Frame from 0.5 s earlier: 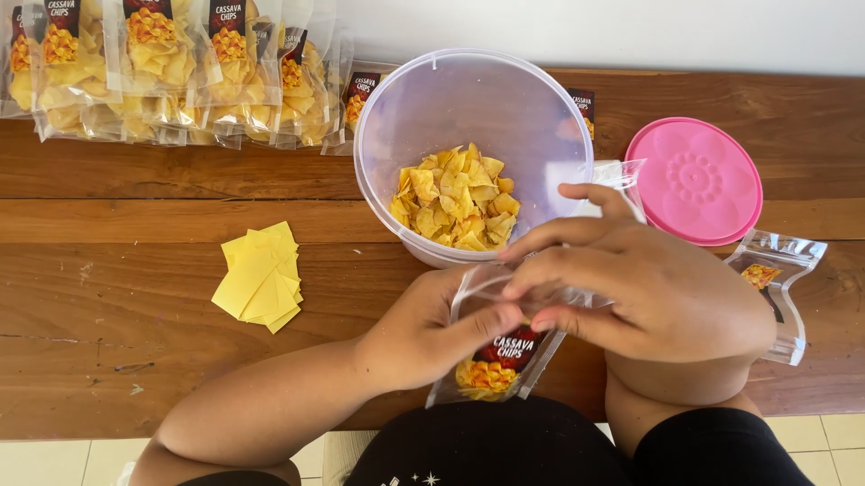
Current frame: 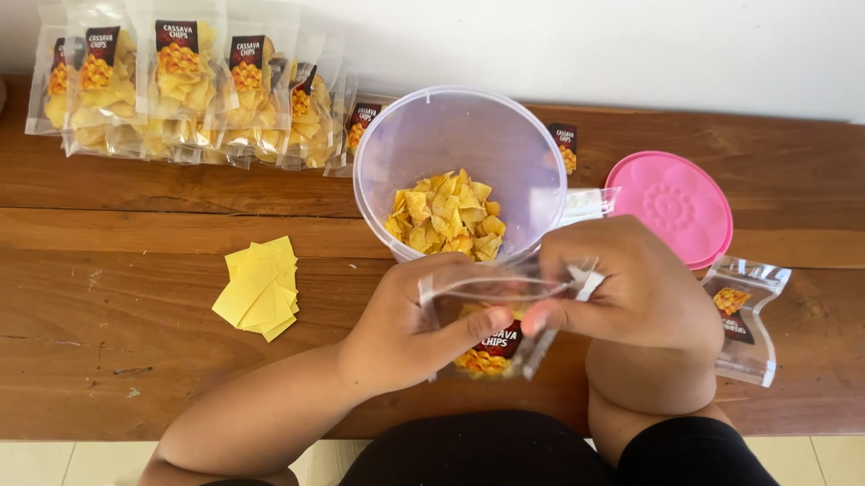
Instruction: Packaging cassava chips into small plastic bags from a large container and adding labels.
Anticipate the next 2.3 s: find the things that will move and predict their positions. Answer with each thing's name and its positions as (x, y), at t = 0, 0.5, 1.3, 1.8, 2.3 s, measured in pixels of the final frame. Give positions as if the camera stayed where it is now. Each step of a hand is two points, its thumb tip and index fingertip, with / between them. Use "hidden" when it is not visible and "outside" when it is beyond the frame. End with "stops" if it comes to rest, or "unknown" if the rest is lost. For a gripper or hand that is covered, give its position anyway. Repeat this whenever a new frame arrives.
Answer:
clear zip bag of cassava chips with dark label: (493, 328) (489, 301) (499, 296) (499, 309) (496, 319)
left hand: (505, 319)/(516, 290) (474, 244)/(491, 254) (474, 220)/(487, 254) (489, 263)/(495, 265) (486, 260)/(499, 268)
right hand: (518, 319)/(566, 304) (544, 252)/(543, 267) (551, 235)/(531, 254) (521, 262)/(559, 287) (512, 273)/(555, 295)

